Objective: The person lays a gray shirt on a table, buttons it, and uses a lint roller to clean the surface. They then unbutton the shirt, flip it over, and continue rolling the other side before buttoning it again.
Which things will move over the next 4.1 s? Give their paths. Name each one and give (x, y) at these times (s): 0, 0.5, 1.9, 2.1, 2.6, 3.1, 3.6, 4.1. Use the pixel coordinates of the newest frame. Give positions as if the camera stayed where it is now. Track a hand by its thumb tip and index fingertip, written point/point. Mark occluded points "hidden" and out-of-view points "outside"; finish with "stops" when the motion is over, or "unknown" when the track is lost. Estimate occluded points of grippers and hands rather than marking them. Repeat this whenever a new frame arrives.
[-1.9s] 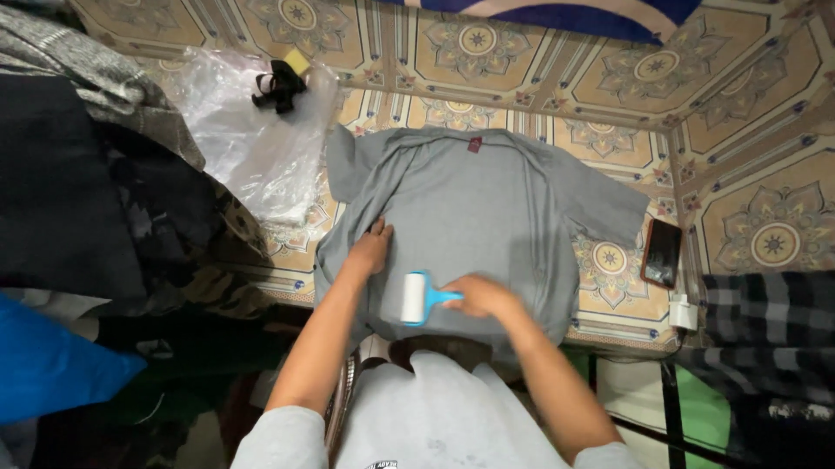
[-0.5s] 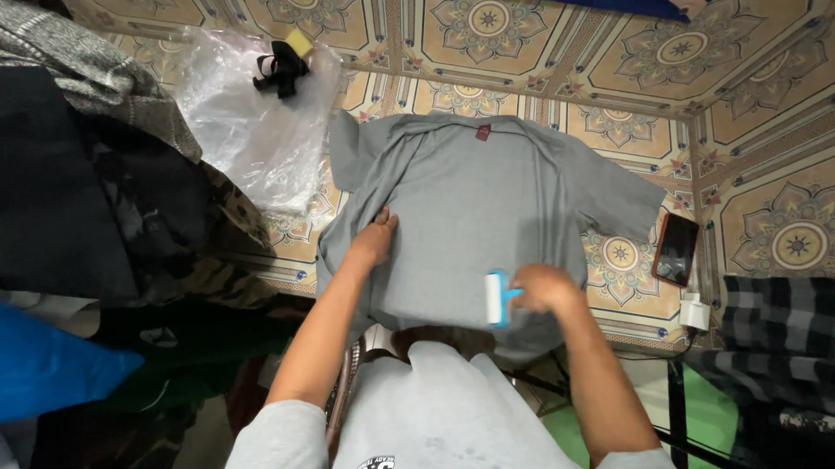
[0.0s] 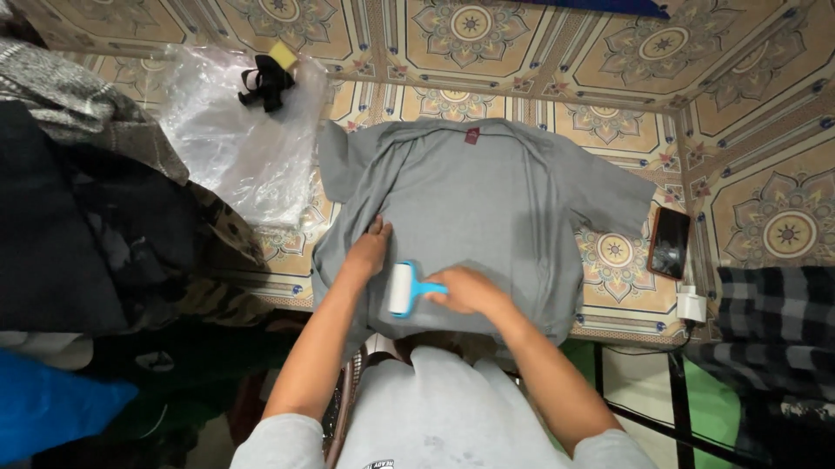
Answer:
blue and white lint roller: (412, 288) (418, 246) (425, 199) (464, 205) (435, 177) (471, 171) (493, 161) (436, 142)
left hand: (372, 265)/(386, 226) (376, 266)/(386, 225) (388, 218)/(392, 184) (389, 231)/(390, 187) (398, 212)/(403, 166) (397, 206)/(404, 156) stops
right hand: (430, 298)/(428, 291) (435, 258)/(432, 247) (441, 210)/(434, 199) (481, 209)/(477, 203) (453, 190)/(446, 179) (485, 176)/(482, 171) (506, 163)/(505, 160) (450, 153)/(446, 144)

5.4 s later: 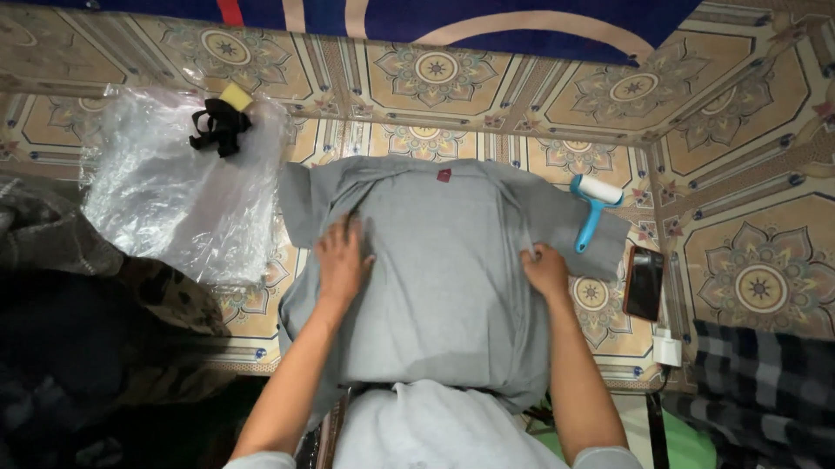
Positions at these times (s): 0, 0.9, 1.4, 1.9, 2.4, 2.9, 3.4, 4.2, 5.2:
left hand: (373, 258)/(357, 222) (309, 310)/(290, 299) (389, 333)/(393, 328) (416, 369)/(413, 354) (347, 320)/(344, 319) (347, 343)/(328, 339) (338, 333)/(325, 329) (362, 253)/(333, 239) (427, 216)/(427, 212)
right hand: (523, 253)/(528, 251) (438, 336)/(435, 304) (448, 310)/(452, 294) (416, 343)/(428, 350) (444, 332)/(457, 320) (442, 384)/(440, 376) (440, 352)/(448, 345) (476, 254)/(482, 251) (436, 217)/(442, 212)

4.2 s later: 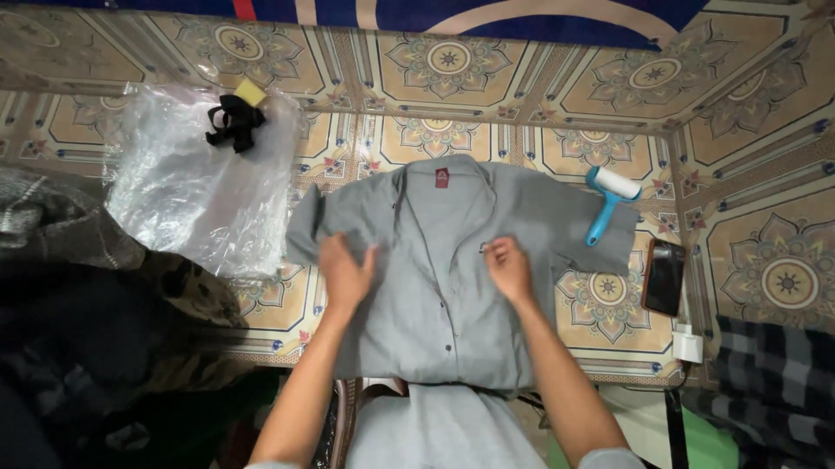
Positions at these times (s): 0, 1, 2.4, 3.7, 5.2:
left hand: (373, 248)/(344, 234) (438, 211)/(437, 206) (437, 216)/(441, 214) (437, 214)/(439, 211) (441, 258)/(441, 251)
right hand: (487, 248)/(493, 246) (447, 211)/(453, 207) (455, 219)/(459, 214) (444, 220)/(443, 213) (449, 261)/(454, 256)

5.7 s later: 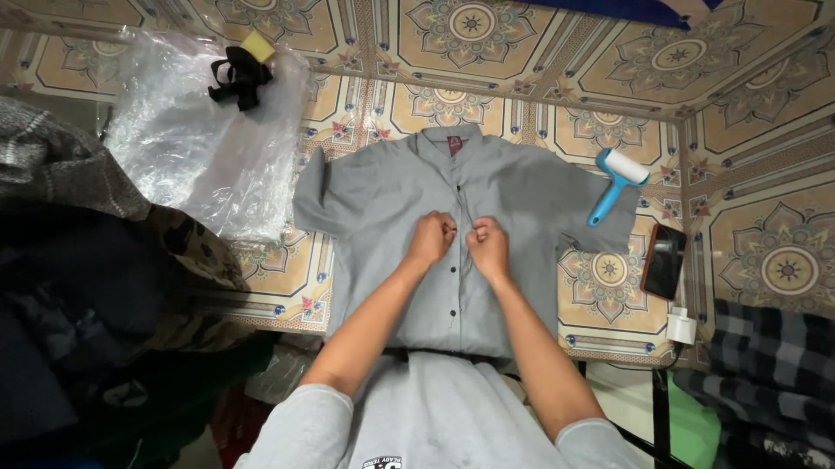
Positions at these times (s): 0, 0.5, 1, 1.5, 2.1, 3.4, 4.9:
left hand: (453, 232)/(453, 229) (449, 228)/(452, 230) (449, 227)/(455, 228) (458, 227)/(456, 226) (451, 230)/(450, 225) (446, 257)/(447, 251) (390, 161)/(374, 132)
right hand: (473, 234)/(475, 226) (459, 233)/(459, 227) (457, 236)/(458, 228) (455, 234)/(459, 228) (455, 236)/(459, 228) (467, 256)/(467, 254) (504, 173)/(521, 151)

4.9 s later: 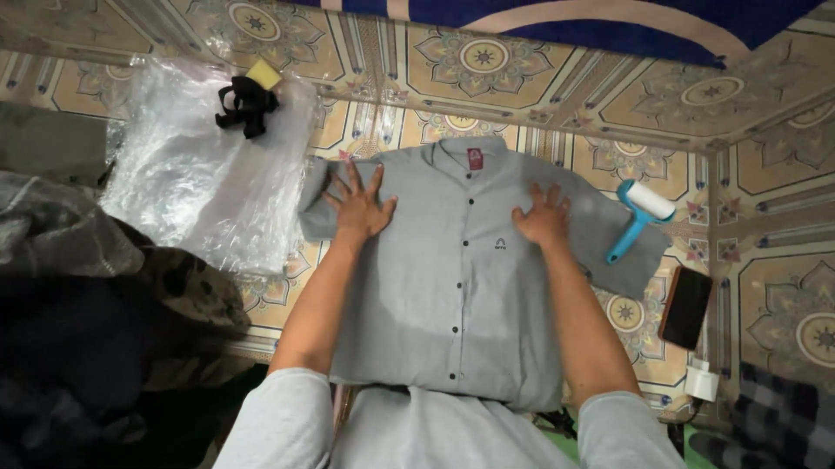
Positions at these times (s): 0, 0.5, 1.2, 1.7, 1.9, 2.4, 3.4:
left hand: (395, 199)/(380, 168) (404, 183)/(388, 150) (404, 184)/(386, 151) (399, 189)/(375, 158) (442, 250)/(444, 240) (463, 276)/(465, 272) (459, 274)/(462, 274)
right hand: (515, 211)/(535, 186) (480, 154)/(477, 145) (512, 168)/(519, 151) (536, 225)/(555, 202) (511, 246)/(516, 232) (472, 279)/(474, 272) (470, 276)/(467, 271)

